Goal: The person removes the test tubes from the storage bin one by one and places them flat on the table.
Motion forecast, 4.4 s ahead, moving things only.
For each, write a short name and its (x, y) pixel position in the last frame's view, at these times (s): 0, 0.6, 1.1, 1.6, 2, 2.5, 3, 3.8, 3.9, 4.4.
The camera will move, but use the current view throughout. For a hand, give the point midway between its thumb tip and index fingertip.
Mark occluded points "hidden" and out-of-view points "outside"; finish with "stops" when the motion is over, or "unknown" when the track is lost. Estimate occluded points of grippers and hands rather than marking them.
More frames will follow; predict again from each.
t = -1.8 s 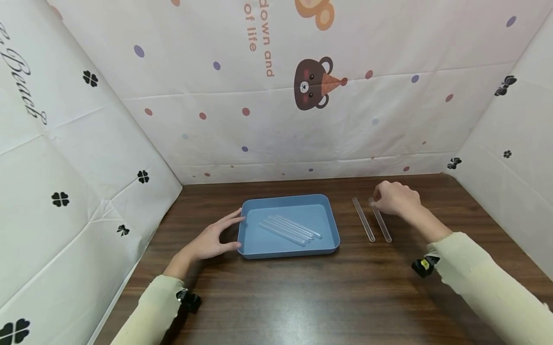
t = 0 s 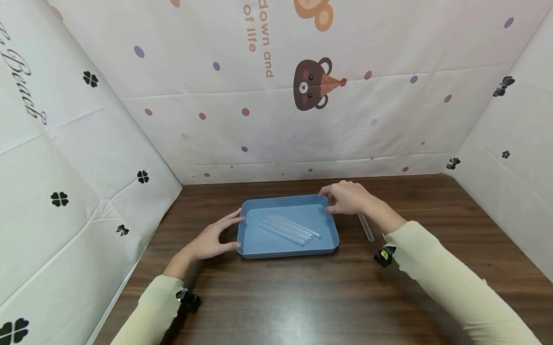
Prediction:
right hand: (324, 205) (308, 210) (297, 214) (294, 221) (295, 223) (294, 224) (294, 226) (294, 224) (295, 223) (295, 217)

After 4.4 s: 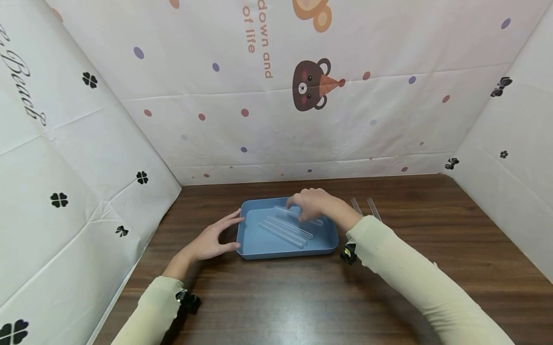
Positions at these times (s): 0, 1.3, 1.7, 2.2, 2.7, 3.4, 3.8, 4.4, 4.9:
clear test tube: (299, 216) (312, 212) (323, 207) (337, 205) (352, 203) (375, 203) (387, 204) (399, 208) (398, 211)
right hand: (294, 217) (308, 212) (320, 207) (334, 204) (349, 202) (373, 201) (388, 200) (401, 203) (402, 208)

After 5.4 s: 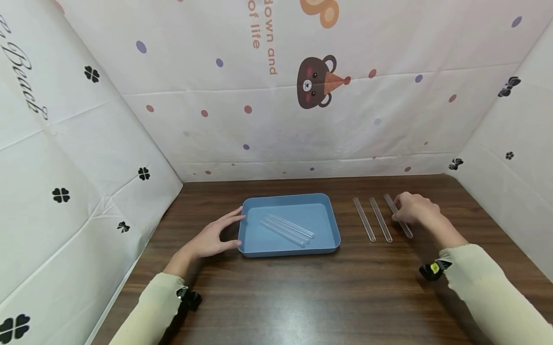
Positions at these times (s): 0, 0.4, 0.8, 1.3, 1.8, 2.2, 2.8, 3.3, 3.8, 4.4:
right hand: (402, 214) (401, 215) (402, 216) (402, 215) (403, 214) (403, 215) (403, 211) (400, 202) (388, 190) (373, 189)

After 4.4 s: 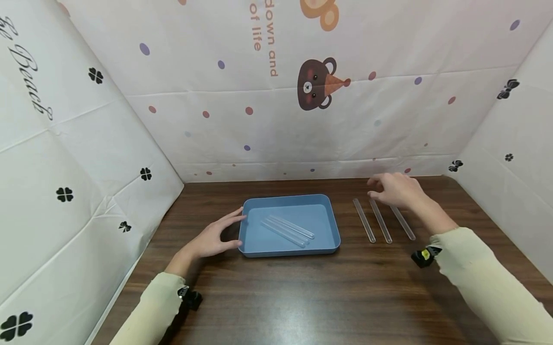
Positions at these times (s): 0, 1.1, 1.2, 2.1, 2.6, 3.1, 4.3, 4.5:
right hand: (373, 190) (342, 194) (339, 194) (313, 200) (301, 205) (294, 211) (287, 225) (287, 226)

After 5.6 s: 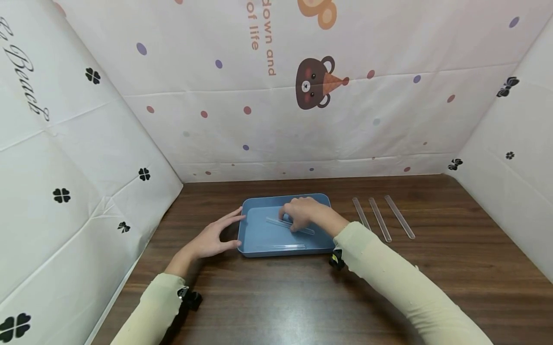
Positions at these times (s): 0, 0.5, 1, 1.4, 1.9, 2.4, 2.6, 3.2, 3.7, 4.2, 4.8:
clear test tube: (290, 226) (291, 225) (291, 222) (294, 219) (299, 217) (305, 214) (309, 213) (323, 209) (337, 207) (353, 205) (374, 204)
right hand: (286, 227) (287, 227) (287, 223) (288, 220) (294, 219) (302, 215) (306, 213) (321, 210) (334, 207) (352, 205) (373, 203)

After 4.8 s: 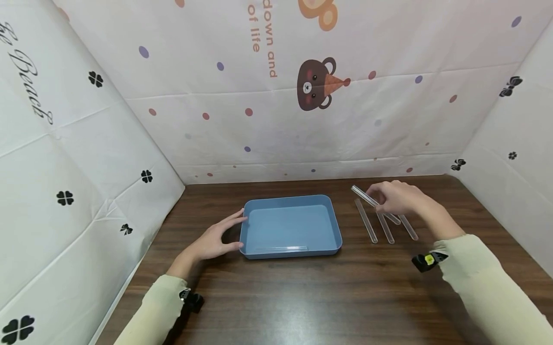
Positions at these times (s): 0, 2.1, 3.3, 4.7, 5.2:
clear test tube: (376, 205) hidden hidden hidden (424, 218)

